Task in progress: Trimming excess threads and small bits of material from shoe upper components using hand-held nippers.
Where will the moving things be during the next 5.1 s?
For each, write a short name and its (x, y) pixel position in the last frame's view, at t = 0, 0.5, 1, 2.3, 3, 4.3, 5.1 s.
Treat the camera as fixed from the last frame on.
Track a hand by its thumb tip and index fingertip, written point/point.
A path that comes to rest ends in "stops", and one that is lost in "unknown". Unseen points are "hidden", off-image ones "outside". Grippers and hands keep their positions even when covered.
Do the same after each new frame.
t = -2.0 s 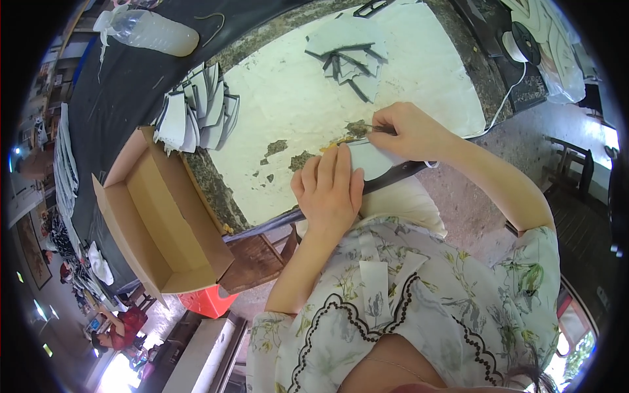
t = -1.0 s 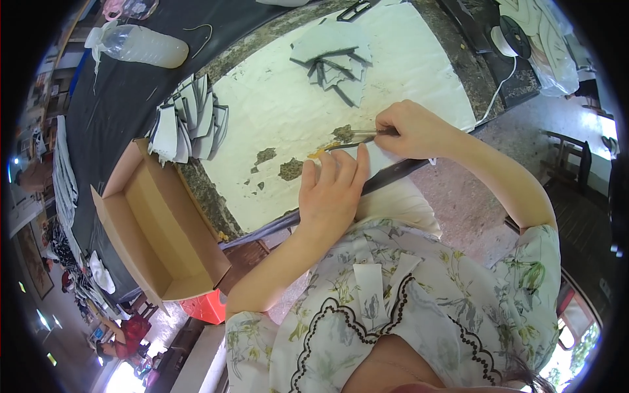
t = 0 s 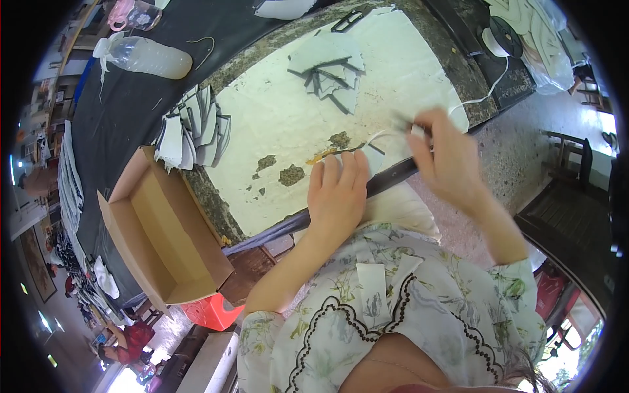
black thread nippers: (410, 125) (379, 147) (394, 149) (362, 139) (412, 140) (328, 151) (360, 140)
pale gray black-edged shoe piece: (358, 162) (359, 160) (363, 161) (188, 125) (180, 137) stops
pale gray black-edged shoe piece: (317, 52) (317, 52) (317, 52) (317, 52) (322, 51) (343, 174) (355, 166)
thin white tape strip: (474, 101) (488, 110) (488, 110) hidden (502, 112) (476, 113) (483, 110)
left hand: (353, 185)/(361, 151) (358, 183)/(357, 154) (361, 183)/(363, 154) (222, 101)/(210, 88) (297, 76)/(301, 65) (338, 191)/(333, 177) (345, 181)/(338, 157)
right hand: (403, 137)/(417, 122) (376, 153)/(392, 149) (394, 155)/(406, 145) (373, 159)/(359, 149) (391, 158)/(387, 159) (335, 155)/(344, 158) (370, 145)/(379, 148)

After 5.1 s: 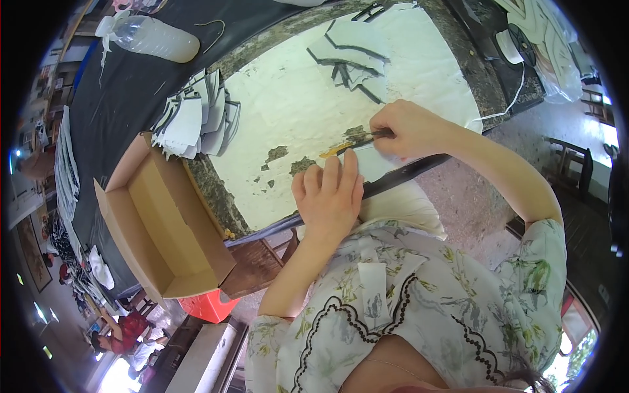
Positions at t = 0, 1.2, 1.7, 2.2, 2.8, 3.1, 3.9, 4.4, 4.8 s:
black thread nippers: (374, 136) (373, 125) (406, 142) (418, 128) (353, 236) (399, 200) (390, 111) (342, 139) (341, 137)
pale gray black-edged shoe piece: (368, 162) (376, 154) (378, 156) (382, 156) (183, 127) (169, 120) stops
pale gray black-edged shoe piece: (356, 37) (356, 37) (356, 37) (356, 37) (356, 37) (357, 45) (334, 159) (356, 169) (356, 167)
thin white tape strip: (497, 115) (499, 111) (496, 113) (495, 102) (475, 110) (510, 110) (496, 119) (489, 113) (488, 110)
left hand: (355, 178)/(350, 153) (370, 176)/(379, 139) (370, 176)/(371, 144) (369, 179)/(367, 149) (195, 118)/(188, 103) (393, 58)/(372, 41) (323, 193)/(332, 171) (349, 191)/(347, 171) (342, 181)/(337, 163)
right hand: (384, 142)/(392, 145) (384, 132)/(393, 123) (406, 149)/(420, 140) (406, 133)/(419, 118) (372, 206)/(357, 201) (377, 215)/(375, 214) (371, 131)/(376, 135) (346, 149)/(354, 152) (349, 146)/(357, 151)

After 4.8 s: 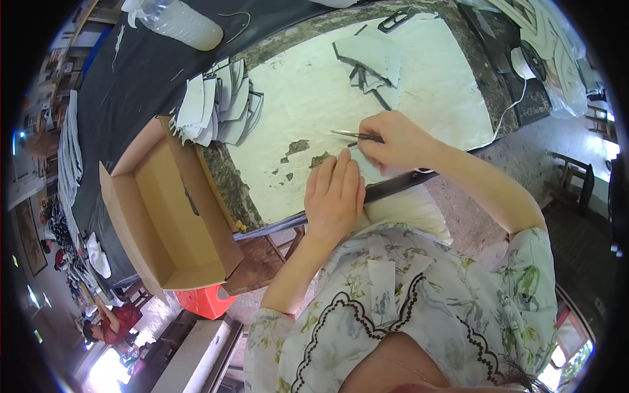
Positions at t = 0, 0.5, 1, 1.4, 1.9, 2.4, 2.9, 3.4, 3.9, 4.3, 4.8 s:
black thread nippers: (360, 136) (381, 140) (380, 138) (381, 150) (394, 145) (400, 142) (439, 118) (408, 158) (426, 143) (412, 135) (426, 164)
pale gray black-edged shoe piece: (372, 166) (376, 164) (375, 165) (373, 168) (377, 167) (376, 165) (374, 165) (375, 163) (376, 166) (201, 109) (190, 110)
pale gray black-edged shoe piece: (362, 52) (362, 52) (362, 52) (362, 52) (362, 52) (362, 52) (362, 52) (362, 52) (362, 52) (362, 52) (337, 57)
thin white tape strip: (501, 118) (503, 116) (502, 115) (505, 114) (506, 113) (508, 116) (508, 119) (513, 125) (513, 125) (517, 127) (521, 129)
left hand: (357, 179)/(355, 160) (357, 171)/(354, 147) (357, 173)/(354, 149) (357, 180)/(360, 152) (359, 179)/(374, 154) (365, 180)/(386, 153) (372, 187)/(380, 159) (370, 186)/(378, 160) (355, 182)/(365, 154) (215, 104)/(194, 93) (331, 51)/(335, 41)
right hand: (367, 145)/(375, 150) (389, 147)/(398, 151) (390, 152)/(401, 158) (393, 159)/(401, 162) (403, 153)/(412, 159) (402, 150)/(414, 155) (427, 138)/(439, 122) (407, 167)/(420, 161) (409, 148)/(423, 136) (409, 133)/(416, 126) (419, 162)/(423, 154)

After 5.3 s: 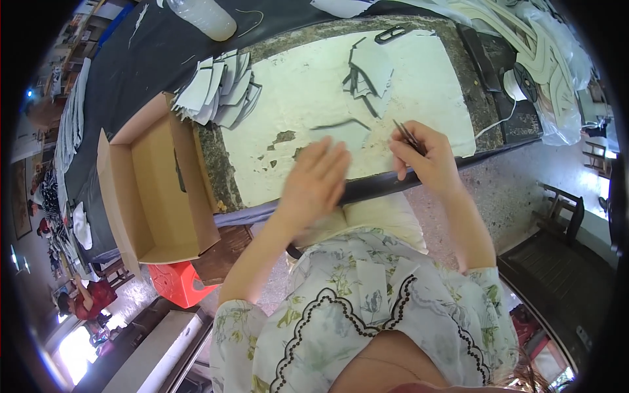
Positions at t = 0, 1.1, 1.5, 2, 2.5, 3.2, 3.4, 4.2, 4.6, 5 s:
black thread nippers: (411, 139) (343, 124) (369, 126) (352, 127) (365, 123) (370, 137) (372, 136) (373, 143) (384, 147) (389, 143)
pale gray black-edged shoe piece: (340, 140) (353, 156) (361, 154) (360, 157) (362, 155) (360, 159) (360, 160) (365, 160) stops
thin white tape strip: (491, 126) (443, 102) (460, 102) (454, 101) (458, 101) (460, 105) (462, 105) (468, 110) (473, 114) (477, 112)
left hand: (324, 171)/(340, 150) (344, 166)/(340, 148) (341, 167)/(342, 144) (337, 167)/(342, 142) (337, 169)/(342, 138) (335, 168)/(347, 137) (334, 169)/(348, 137) (343, 172)/(356, 145) (344, 173)/(360, 146) (346, 169)/(369, 149)
right hand: (390, 145)/(390, 148) (346, 135)/(355, 142) (369, 140)/(378, 149) (351, 137)/(363, 143) (360, 131)/(372, 135) (368, 145)/(383, 155) (369, 145)/(383, 156) (376, 152)/(389, 165) (386, 155)/(399, 168) (390, 150)/(402, 161)

